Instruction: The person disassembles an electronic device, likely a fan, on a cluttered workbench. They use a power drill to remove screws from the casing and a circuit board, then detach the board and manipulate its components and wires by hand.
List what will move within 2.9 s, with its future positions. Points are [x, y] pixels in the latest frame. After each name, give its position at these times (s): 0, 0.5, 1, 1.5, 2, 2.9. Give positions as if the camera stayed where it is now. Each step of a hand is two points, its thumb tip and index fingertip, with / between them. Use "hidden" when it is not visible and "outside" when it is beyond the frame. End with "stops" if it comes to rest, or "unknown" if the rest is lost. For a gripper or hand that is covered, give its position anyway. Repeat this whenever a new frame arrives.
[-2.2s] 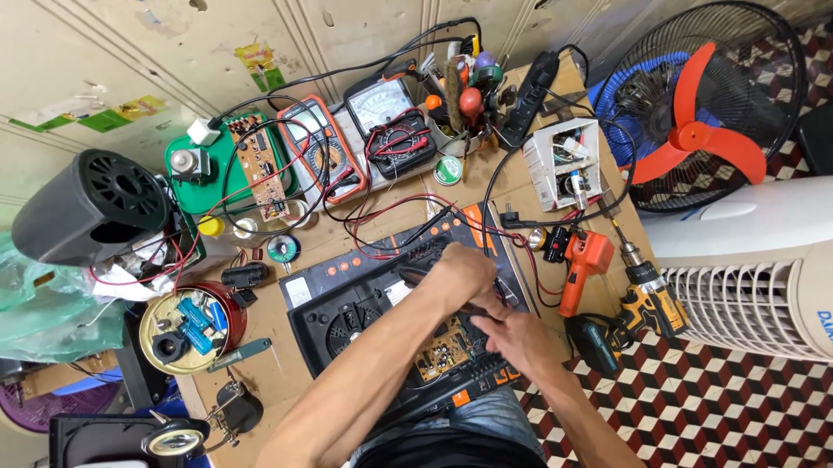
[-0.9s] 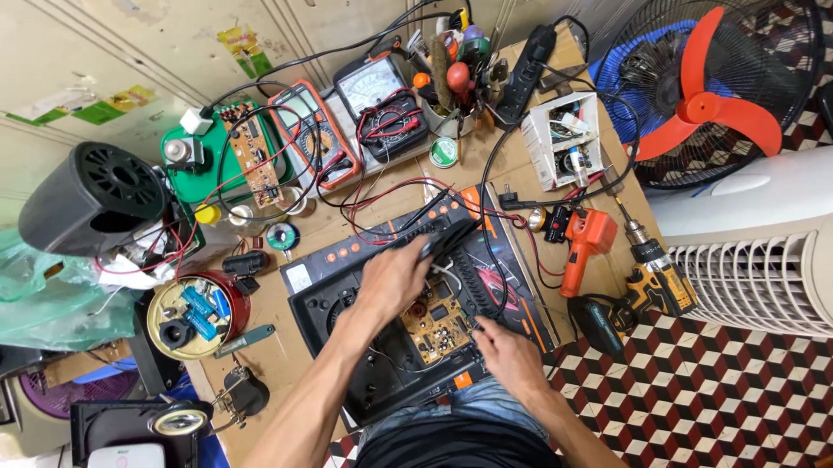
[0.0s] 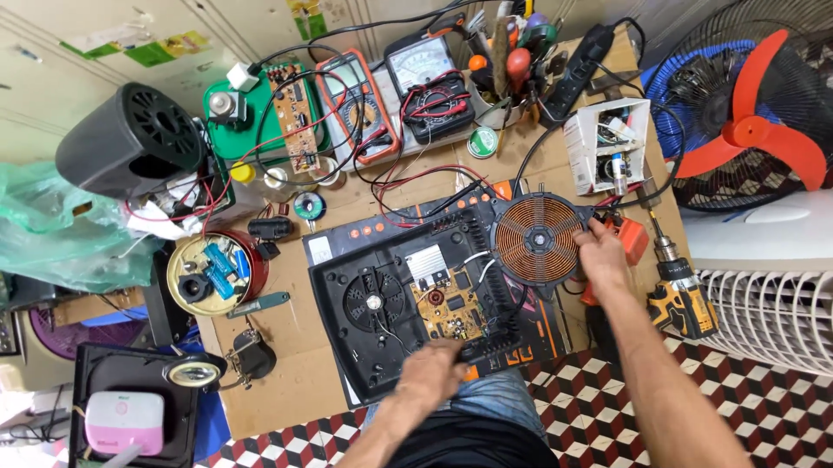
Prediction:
black plastic cooker base with cooling fan: [411, 308] [402, 315] [402, 325] [402, 321] [394, 318] [412, 316]
left hand: [461, 369]/[456, 341] [400, 387]/[390, 367] [391, 391]/[383, 372] [389, 393]/[381, 373] [385, 392]/[380, 374] [427, 330]/[422, 310]
right hand: [580, 233]/[592, 218] [476, 295]/[482, 282] [479, 304]/[484, 283] [477, 299]/[482, 282] [483, 279]/[481, 267] [569, 355]/[579, 332]

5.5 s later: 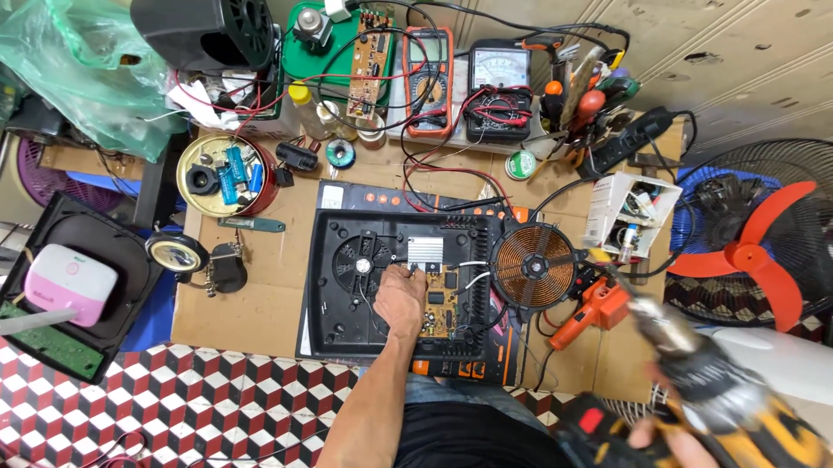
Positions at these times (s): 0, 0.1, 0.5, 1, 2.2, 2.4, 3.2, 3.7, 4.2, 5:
yellow and black cordless drill: hidden hidden [526, 328] [513, 311] [516, 356] [499, 322] [459, 260] [455, 256] [438, 252] [417, 242]
left hand: [419, 272]/[406, 276] [418, 272]/[405, 276] [394, 296]/[388, 290] [382, 311]/[377, 301] [398, 352]/[394, 347] [392, 333]/[391, 327] [400, 261]/[393, 240] [400, 260]/[393, 240] [401, 263]/[395, 241] [393, 257]/[383, 241]

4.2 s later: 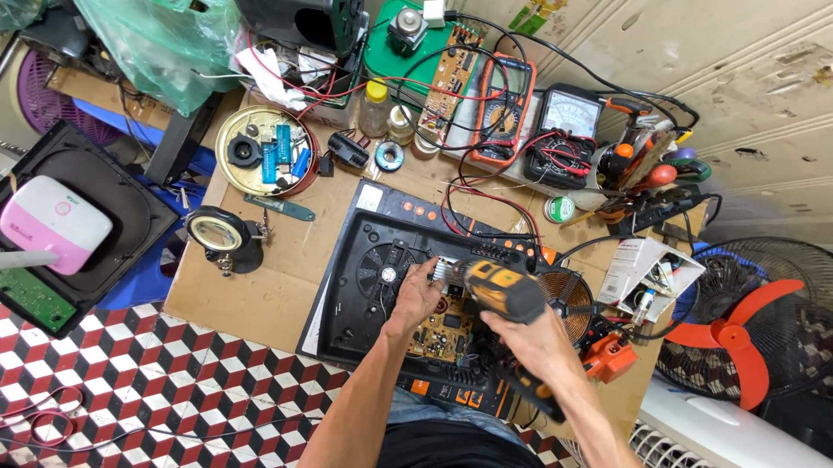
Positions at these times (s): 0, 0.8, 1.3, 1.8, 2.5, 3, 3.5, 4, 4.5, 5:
yellow and black cordless drill: [501, 290] [486, 276] [490, 281] [489, 291] [518, 352] [572, 390] [567, 405] [553, 423] [560, 425] [540, 424]
left hand: [437, 282]/[434, 258] [440, 278]/[433, 259] [444, 272]/[431, 260] [444, 272]/[433, 261] [385, 310]/[379, 308] [341, 331]/[337, 325] [418, 378]/[410, 374] [436, 387]/[409, 355] stops
right hand: [486, 315]/[494, 295] [468, 305]/[480, 277] [468, 310]/[480, 289] [466, 317]/[484, 302] [486, 380]/[484, 350] [539, 411]/[544, 394] [541, 430]/[544, 414] [534, 447]/[538, 420] [543, 452]/[545, 429] [530, 454]/[532, 432]

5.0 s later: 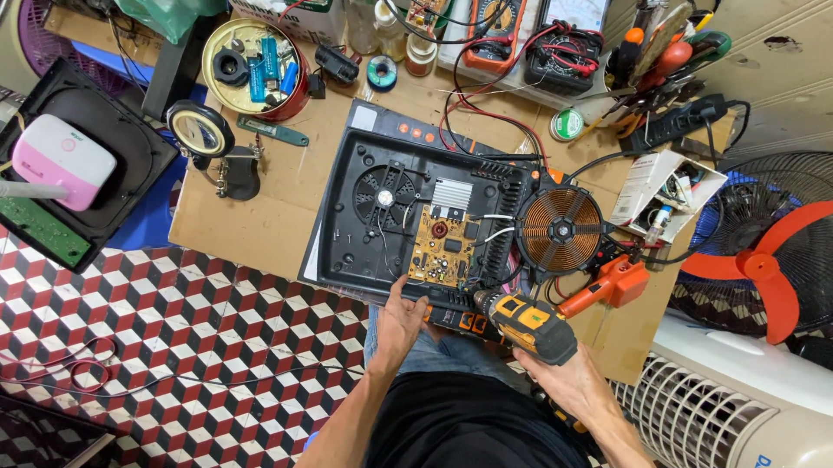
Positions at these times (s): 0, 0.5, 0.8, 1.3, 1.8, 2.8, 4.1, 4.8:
yellow and black cordless drill: [531, 326] [529, 324] [537, 319] [509, 326] [497, 347] [523, 351] [561, 331] [554, 269]
left hand: [426, 300]/[403, 276] [426, 301]/[402, 276] [426, 301]/[404, 275] [426, 302]/[405, 276] [452, 303]/[445, 290] [460, 292]/[467, 282] [330, 237]/[335, 235] [416, 275]/[404, 262]
right hand: [519, 353]/[523, 335] [517, 350]/[526, 336] [522, 344]/[524, 336] [508, 356]/[507, 301] [502, 367]/[512, 312] [515, 369]/[535, 316] [538, 350]/[551, 319] [531, 289]/[533, 283]

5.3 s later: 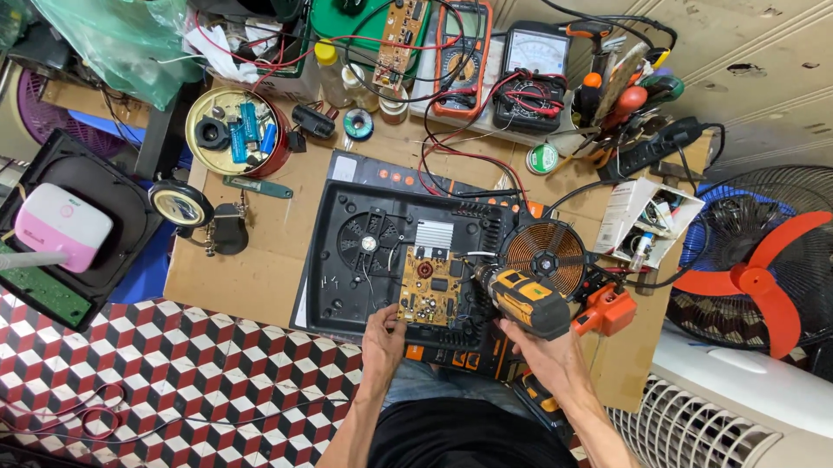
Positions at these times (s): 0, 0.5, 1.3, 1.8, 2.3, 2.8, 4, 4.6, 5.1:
yellow and black cordless drill: [528, 302] [532, 308] [505, 301] [453, 281] [417, 276] [404, 266] [438, 325] [513, 337] [537, 342]
left hand: [402, 321]/[396, 307] [400, 322]/[395, 305] [403, 304]/[396, 297] [407, 275]/[399, 253] [407, 276]/[398, 251] [403, 270]/[401, 250] [378, 289]/[372, 288] [335, 293]/[336, 279] [407, 314]/[391, 299]
right hand: [504, 326]/[508, 322] [507, 330]/[507, 321] [482, 326]/[484, 316] [440, 308]/[449, 304] [419, 298]/[430, 251] [403, 292]/[421, 247] [421, 354]/[425, 319] [486, 360]/[488, 335] [507, 361]/[511, 341]

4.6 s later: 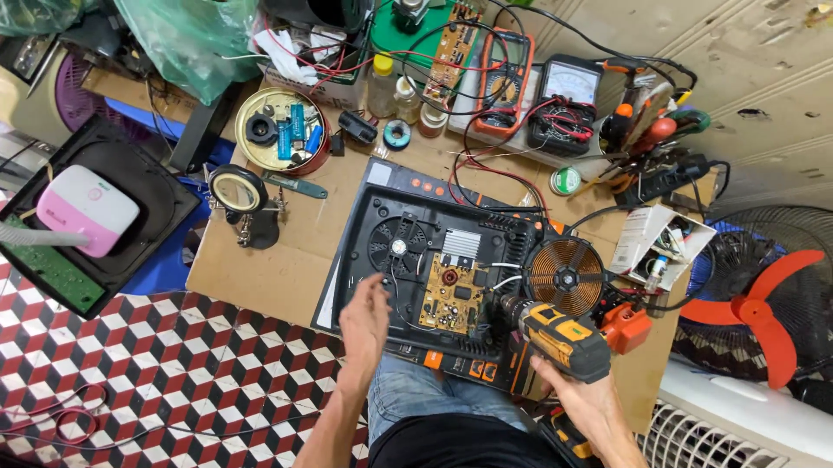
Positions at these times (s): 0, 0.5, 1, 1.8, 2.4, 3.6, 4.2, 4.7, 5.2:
yellow and black cordless drill: [562, 339] [583, 347] [596, 352] [692, 454] [634, 386] [628, 399] stops
brown and green circuit board with heatsink: [454, 289] [454, 289] [475, 284] [476, 277] [498, 270] [590, 302] [551, 312] [547, 314] [565, 315]
left hand: [381, 290]/[380, 277] [441, 318]/[423, 304] [436, 309]/[431, 308] [424, 295]/[422, 296] [446, 289]/[441, 290] [517, 338]/[511, 309] [510, 363]/[510, 338] [488, 311]/[484, 291] [505, 310]/[506, 303]
right hand: [532, 361]/[534, 337] [551, 364]/[553, 346] [563, 367]/[564, 347] [666, 433]/[669, 423] [609, 378]/[602, 376] [567, 338]/[552, 335] [549, 343]/[546, 335] [545, 346]/[541, 336] [548, 348]/[550, 334]

